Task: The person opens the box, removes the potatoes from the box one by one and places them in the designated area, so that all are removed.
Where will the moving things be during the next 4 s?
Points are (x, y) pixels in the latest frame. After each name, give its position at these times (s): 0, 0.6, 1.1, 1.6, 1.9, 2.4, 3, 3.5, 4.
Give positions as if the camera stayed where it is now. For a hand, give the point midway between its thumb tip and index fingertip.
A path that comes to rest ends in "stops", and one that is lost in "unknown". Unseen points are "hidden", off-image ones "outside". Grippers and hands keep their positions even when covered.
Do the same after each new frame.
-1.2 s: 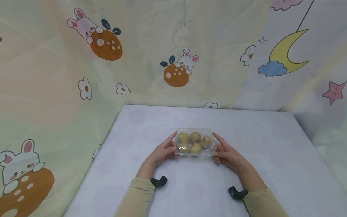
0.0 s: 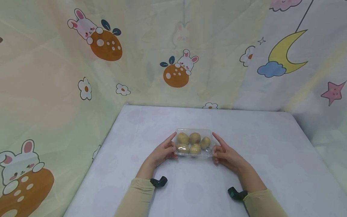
right hand: (215, 144) (214, 144) (214, 146) (213, 145) (213, 145) (212, 147) (211, 151) stops

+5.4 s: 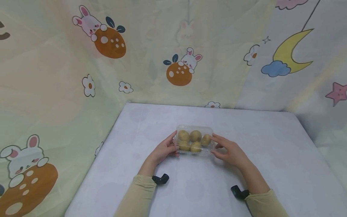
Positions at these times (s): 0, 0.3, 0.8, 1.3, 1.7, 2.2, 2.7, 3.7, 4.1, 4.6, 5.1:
right hand: (213, 146) (214, 141) (215, 129) (217, 121) (217, 118) (215, 116) (214, 118) (213, 123) (213, 123) (212, 123) (208, 137)

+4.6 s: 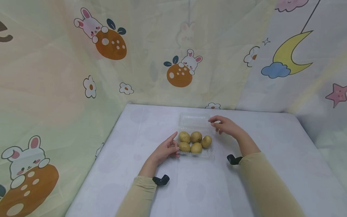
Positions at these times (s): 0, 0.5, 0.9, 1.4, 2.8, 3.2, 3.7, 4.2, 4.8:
oval yellow potato: (207, 142) (207, 142) (207, 142) (207, 142) (217, 133) (222, 135) (224, 138) (224, 139) (226, 141)
right hand: (212, 124) (208, 138) (207, 142) (207, 143) (217, 134) (223, 135) (225, 137) (225, 140) (228, 141)

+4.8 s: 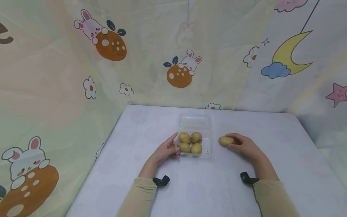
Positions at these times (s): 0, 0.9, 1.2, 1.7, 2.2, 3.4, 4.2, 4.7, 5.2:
right hand: (228, 142) (226, 140) (227, 140) (227, 141) (227, 141) (229, 133) (205, 135) (200, 136) (199, 137)

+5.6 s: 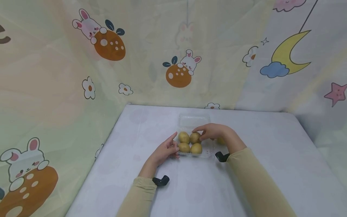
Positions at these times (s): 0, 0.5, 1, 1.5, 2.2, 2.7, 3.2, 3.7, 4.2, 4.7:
round brownish potato: (195, 137) (195, 138) (196, 137) (196, 138) (196, 136) (200, 134) (211, 131) (228, 132) (238, 136) (238, 140)
right hand: (197, 138) (196, 138) (196, 138) (197, 138) (196, 136) (202, 133) (214, 130) (231, 130) (242, 134) (242, 138)

